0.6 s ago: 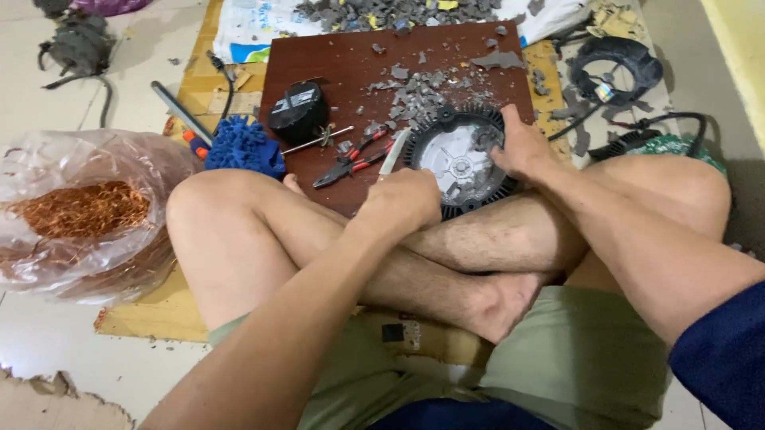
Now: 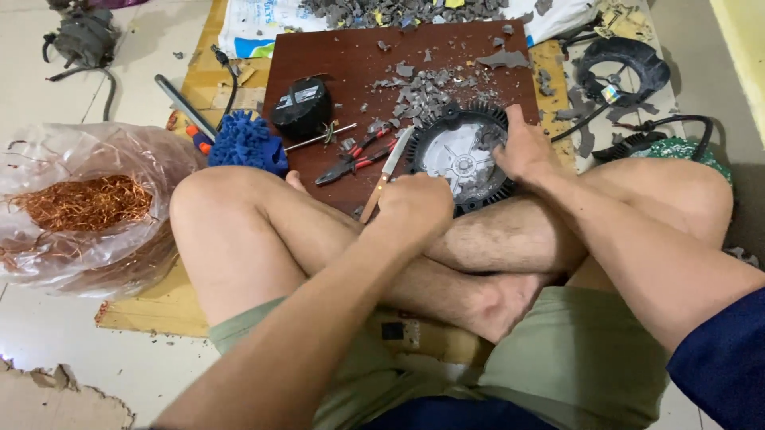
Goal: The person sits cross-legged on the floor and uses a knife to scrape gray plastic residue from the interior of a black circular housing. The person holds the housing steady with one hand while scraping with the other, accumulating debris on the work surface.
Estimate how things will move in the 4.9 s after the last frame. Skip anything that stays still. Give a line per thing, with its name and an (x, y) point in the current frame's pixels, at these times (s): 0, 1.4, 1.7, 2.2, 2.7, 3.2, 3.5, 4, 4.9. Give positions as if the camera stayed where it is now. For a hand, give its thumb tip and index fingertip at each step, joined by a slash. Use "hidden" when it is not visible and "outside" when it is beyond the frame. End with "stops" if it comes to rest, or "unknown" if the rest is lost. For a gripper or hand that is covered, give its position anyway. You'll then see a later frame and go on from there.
black circular finned housing: (463, 156) (466, 139) (466, 147) (463, 142) (470, 132) (466, 132) stops
left hand: (426, 199)/(430, 206) (419, 212)/(419, 215) (420, 196)/(424, 201) (409, 193)/(412, 199) (419, 201)/(426, 195) (420, 203)/(421, 197) (422, 196)/(419, 187) (420, 201)/(421, 208) (418, 182)/(413, 179)
right hand: (497, 148)/(506, 118) (506, 129)/(514, 80) (500, 132)/(508, 93) (499, 132)/(507, 91) (514, 124)/(524, 81) (512, 121)/(516, 76) (513, 122)/(514, 80) stops

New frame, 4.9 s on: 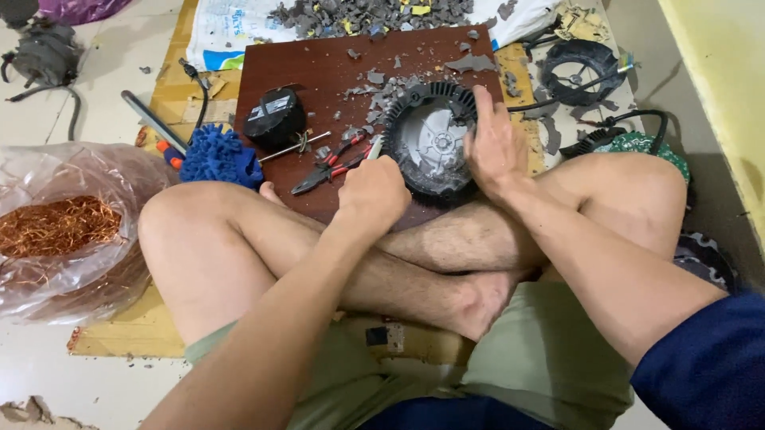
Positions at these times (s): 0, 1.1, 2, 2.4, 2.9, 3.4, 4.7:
left hand: (390, 190)/(386, 187) (392, 193)/(391, 195) (386, 179)/(387, 187) (373, 209)/(373, 209) (373, 214)/(379, 221) (413, 221)/(412, 225) (374, 218)/(382, 224)

